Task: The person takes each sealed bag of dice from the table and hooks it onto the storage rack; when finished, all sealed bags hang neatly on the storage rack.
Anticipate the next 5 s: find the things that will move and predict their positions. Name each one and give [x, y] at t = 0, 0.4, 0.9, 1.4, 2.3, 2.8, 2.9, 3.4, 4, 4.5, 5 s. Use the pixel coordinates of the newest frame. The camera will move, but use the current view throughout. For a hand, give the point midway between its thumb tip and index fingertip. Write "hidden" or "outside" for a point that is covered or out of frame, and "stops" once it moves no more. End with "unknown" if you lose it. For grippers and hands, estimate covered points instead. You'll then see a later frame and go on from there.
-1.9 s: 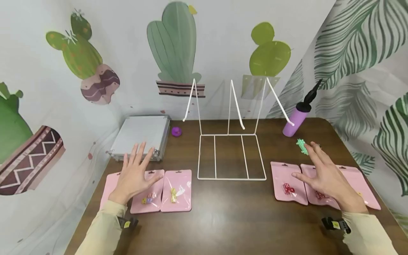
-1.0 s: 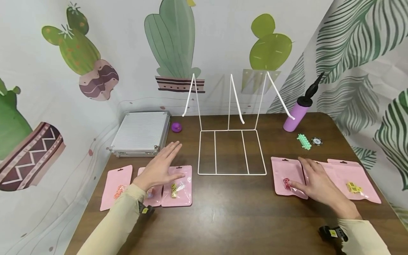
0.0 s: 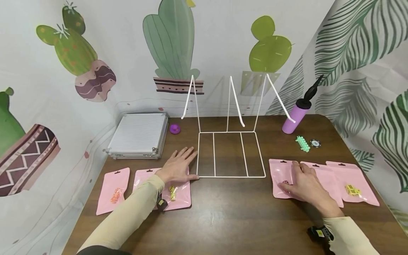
pink bag of red dice: [284, 178] [283, 178] [283, 177] [288, 169] [301, 158] [302, 149] [300, 147] [298, 145] [295, 147] [274, 115] [264, 98]
right hand: [289, 174] [290, 173] [290, 171] [296, 163] [314, 154] [317, 144] [314, 142] [310, 140] [303, 142] [281, 110] [271, 92]

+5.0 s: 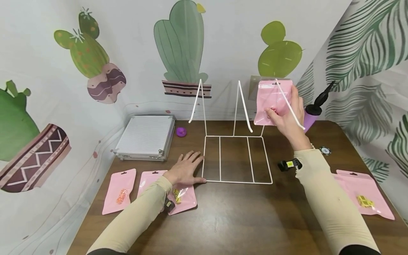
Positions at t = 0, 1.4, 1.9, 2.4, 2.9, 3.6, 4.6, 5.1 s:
pink bag of red dice: [330, 196] [330, 196] [330, 196] [330, 196] [330, 196] [333, 193] [333, 191] [329, 184]
right hand: [280, 97] [302, 133] [321, 153] [334, 171] [334, 183] [341, 186] [339, 182] [331, 175]

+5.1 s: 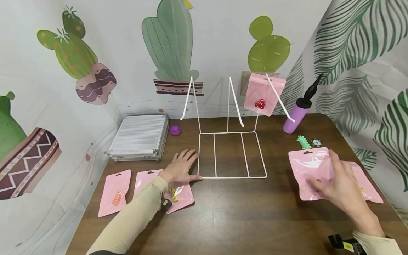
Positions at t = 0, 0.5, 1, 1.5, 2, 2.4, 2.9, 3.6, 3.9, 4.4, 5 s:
pink bag of red dice: [312, 174] [298, 174] [295, 167] [298, 153] [295, 143] [296, 144] [292, 141] [265, 97] stops
right hand: [321, 166] [305, 166] [306, 162] [312, 145] [307, 135] [307, 135] [301, 134] [273, 91] [273, 90] [277, 95] [293, 116]

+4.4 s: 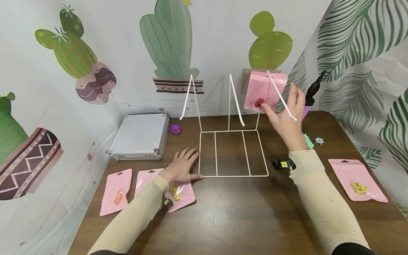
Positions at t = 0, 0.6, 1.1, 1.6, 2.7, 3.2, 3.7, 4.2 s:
pink bag of yellow dice: [357, 180] [357, 180] [357, 180] [357, 180] [357, 180] [348, 180] stops
right hand: [278, 93] [295, 114] [318, 134] [337, 147] [351, 166] [355, 168] [360, 172] [361, 170]

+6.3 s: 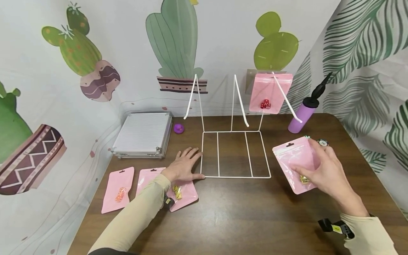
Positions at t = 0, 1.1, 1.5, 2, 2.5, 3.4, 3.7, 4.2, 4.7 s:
pink bag of yellow dice: [298, 165] [262, 167] [259, 159] [256, 149] [254, 141] [237, 98] [236, 97] stops
right hand: [302, 154] [265, 159] [266, 150] [265, 140] [261, 131] [243, 88] [243, 88] [247, 91] [254, 123]

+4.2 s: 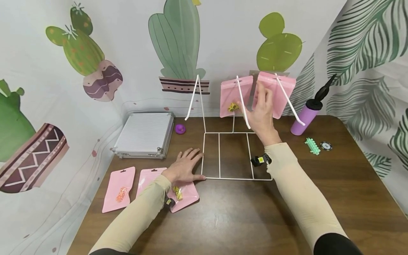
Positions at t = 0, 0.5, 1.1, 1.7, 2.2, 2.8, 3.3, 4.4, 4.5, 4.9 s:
right hand: [249, 93] [256, 124] [264, 147] [267, 162] stops

